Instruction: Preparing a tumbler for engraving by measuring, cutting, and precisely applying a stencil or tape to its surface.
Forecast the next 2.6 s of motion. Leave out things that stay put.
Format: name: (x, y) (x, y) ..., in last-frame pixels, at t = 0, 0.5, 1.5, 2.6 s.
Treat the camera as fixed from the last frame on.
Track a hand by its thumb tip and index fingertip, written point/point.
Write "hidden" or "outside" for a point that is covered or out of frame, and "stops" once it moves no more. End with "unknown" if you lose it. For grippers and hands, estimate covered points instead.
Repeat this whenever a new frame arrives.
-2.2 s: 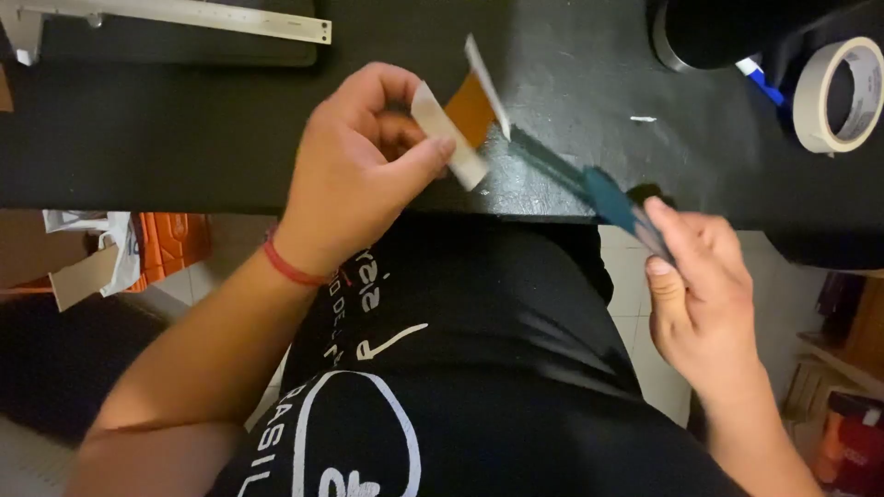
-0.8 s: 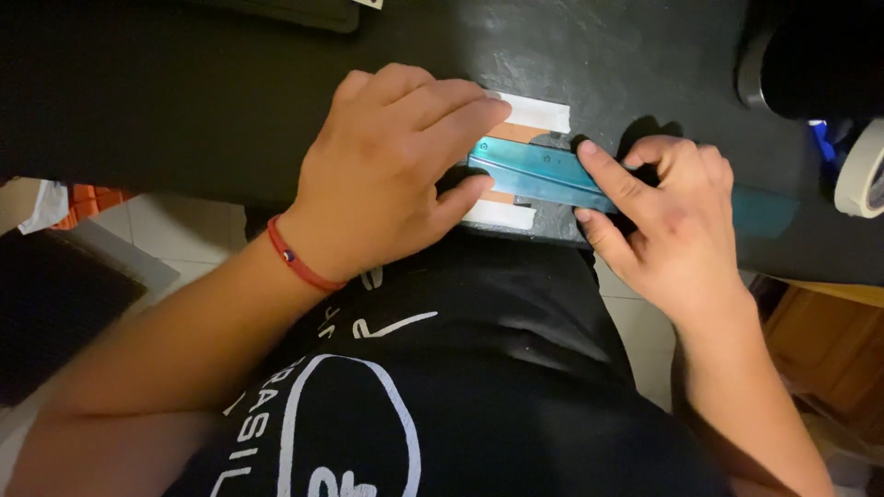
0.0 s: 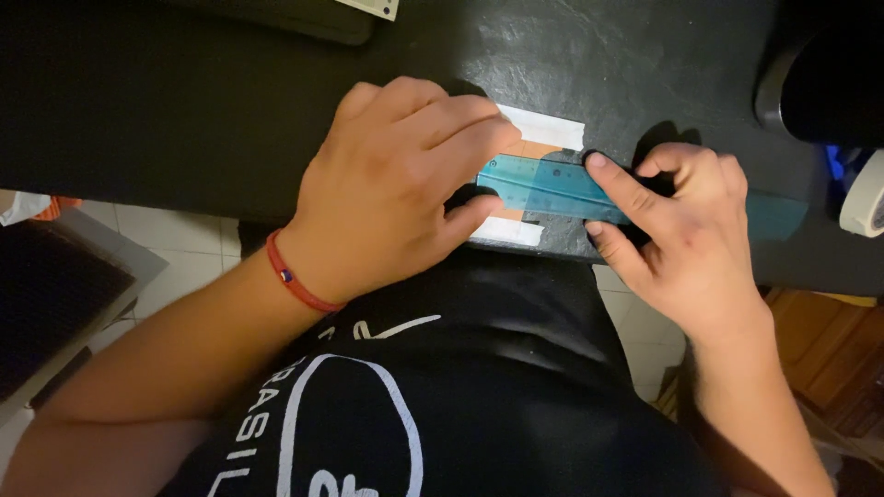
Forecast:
teal transparent ruler: (635, 202) (636, 197) (664, 162) (738, 197)
left hand: (495, 198)/(503, 144) (495, 199)/(503, 143) (505, 237)/(498, 168) outside
right hand: (593, 221)/(599, 166) (593, 219)/(599, 165) (651, 195)/(690, 134) (693, 198)/(735, 148)

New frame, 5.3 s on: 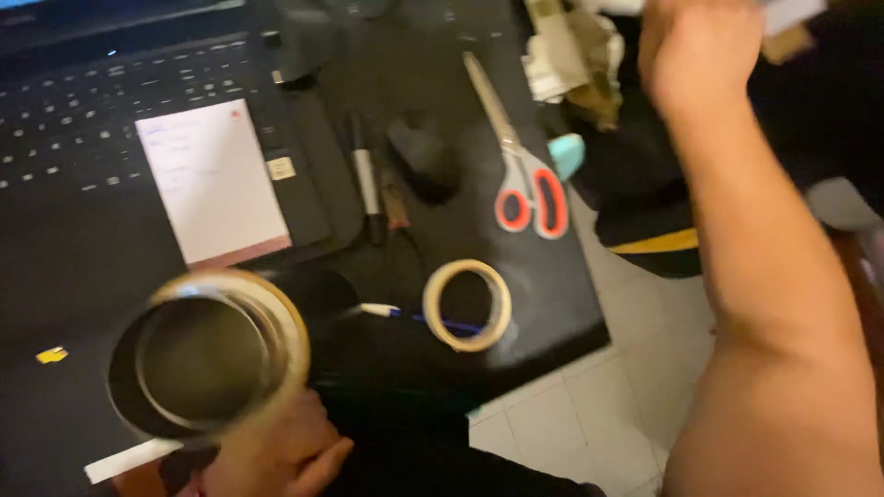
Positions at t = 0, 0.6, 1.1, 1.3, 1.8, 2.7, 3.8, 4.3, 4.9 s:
waste bin with white liner: hidden outside outside outside outside (628, 490) (628, 490) (629, 455) (541, 61)
triangular brown leather scrap: hidden hidden hidden hidden hidden (644, 493) (641, 478) outside outside
left hand: (353, 448)/(299, 460) (357, 426)/(335, 434) outside outside (597, 436)/(609, 450) outside (664, 478)/(595, 482) outside outside

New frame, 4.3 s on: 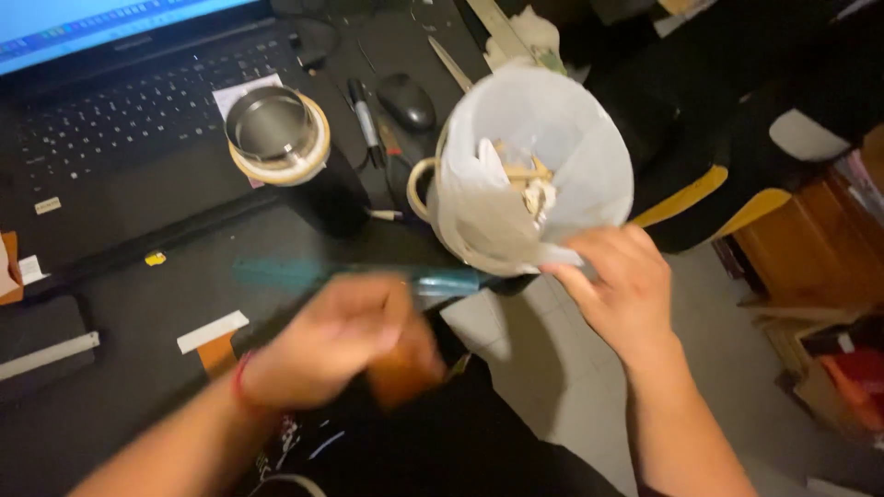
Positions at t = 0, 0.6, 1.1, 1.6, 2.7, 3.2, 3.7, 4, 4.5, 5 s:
brown leather strip with taped ends: (217, 351) (217, 351) (217, 351) (217, 351) (195, 272) (175, 324) stops
teal transparent ruler: (359, 276) (359, 276) (359, 276) (359, 276) (348, 260) (373, 254) (415, 264) (388, 305) (354, 322) (365, 356)
waste bin with white liner: (533, 171) (465, 2) hidden hidden hidden hidden hidden hidden hidden hidden
triangular brown leather scrap: (403, 370) (219, 394) (119, 407) (135, 417) hidden hidden (157, 369) stops
left hand: (404, 333)/(389, 344) (306, 466)/(312, 468) (101, 419)/(136, 369) (144, 369)/(147, 377) (196, 264)/(202, 262) unknown
right hand: (543, 263)/(558, 251) outside (329, 214)/(341, 199) (299, 293)/(306, 277) (281, 257)/(274, 258) (350, 282)/(351, 250) (406, 285)/(406, 266) (373, 323)/(360, 300) (330, 359)/(295, 331) (335, 381)/(303, 357)

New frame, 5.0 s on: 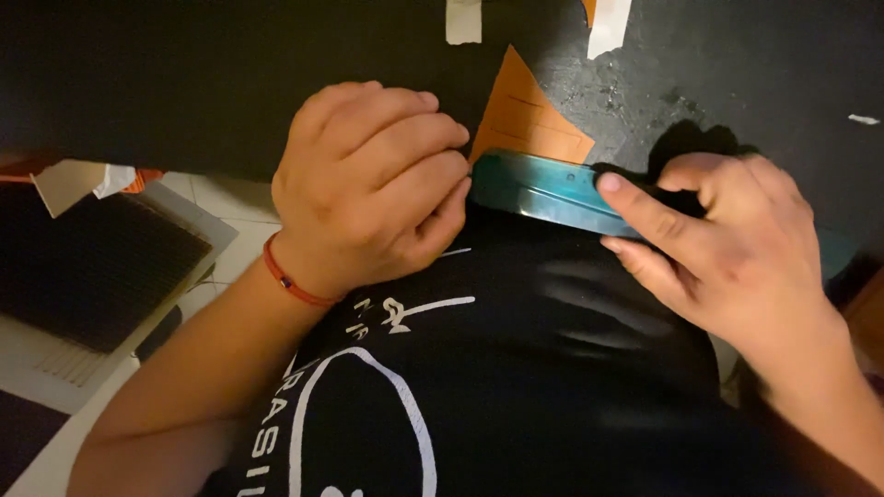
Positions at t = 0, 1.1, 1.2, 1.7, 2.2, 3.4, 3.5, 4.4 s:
teal transparent ruler: (649, 217) (656, 205) (654, 205) (657, 208) (653, 207) (691, 209) (682, 210) (671, 210)
left hand: (469, 164)/(462, 167) (476, 169)/(481, 147) (477, 173)/(482, 147) (467, 171)/(492, 137) (464, 179)/(488, 136) (472, 176)/(469, 139) (467, 173)/(464, 138) (458, 168)/(455, 133)
right hand: (614, 237)/(615, 186) (612, 233)/(615, 190) (611, 236)/(614, 190) (607, 233)/(615, 195) (605, 219)/(595, 185) (590, 224)/(583, 184) (586, 224)/(578, 186) (583, 218)/(573, 182)

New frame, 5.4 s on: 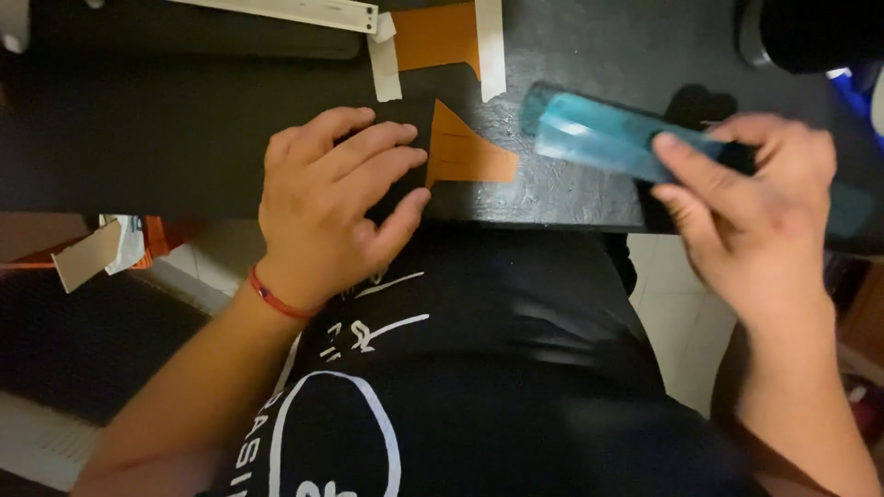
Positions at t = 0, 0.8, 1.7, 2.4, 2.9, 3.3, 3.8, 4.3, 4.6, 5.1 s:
brown leather strip with taped ends: (437, 37) (437, 37) (437, 37) (437, 37) outside (501, 79) (502, 89) (502, 94) stops
teal transparent ruler: (691, 163) (741, 88) (741, 88) (741, 88) (741, 88) (721, 118) (711, 156) (656, 132) (656, 121) (656, 119)
triangular brown leather scrap: (464, 150) (646, 192) hidden hidden hidden hidden hidden hidden hidden hidden
left hand: (426, 183)/(420, 155) (615, 206)/(633, 197) unknown
right hand: (654, 181)/(663, 141) (677, 216)/(677, 186) unknown

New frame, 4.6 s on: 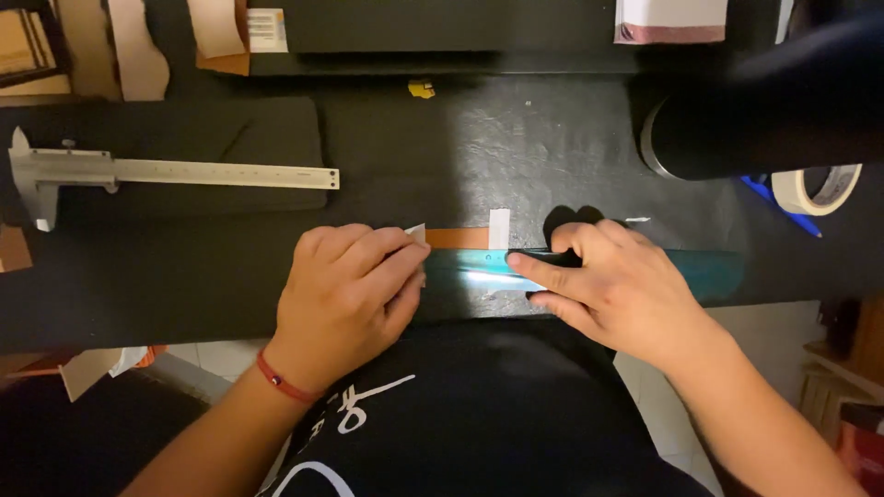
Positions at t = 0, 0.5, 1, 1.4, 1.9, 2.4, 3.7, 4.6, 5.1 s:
brown leather strip with taped ends: (459, 243) (457, 246) (462, 247) (462, 247) (459, 248) (460, 250) (465, 254) (467, 258) (457, 261)
teal transparent ruler: (580, 272) (580, 271) (577, 268) (576, 268) (582, 263) (585, 262) (581, 247) (580, 235) (583, 231)
left hand: (415, 267)/(425, 254) (418, 264)/(424, 261) (414, 265)/(419, 262) (414, 263)/(419, 260) (422, 256)/(427, 259) (421, 254)/(427, 258) (421, 257)/(427, 241) (426, 245)/(430, 234) (434, 241)/(433, 231)
right hand: (540, 301)/(516, 262) (545, 295)/(516, 264) (548, 299)/(515, 263) (547, 299)/(517, 264) (543, 300)/(515, 260) (546, 294)/(514, 259) (546, 280)/(515, 252) (543, 259)/(508, 232) (539, 267)/(515, 232)

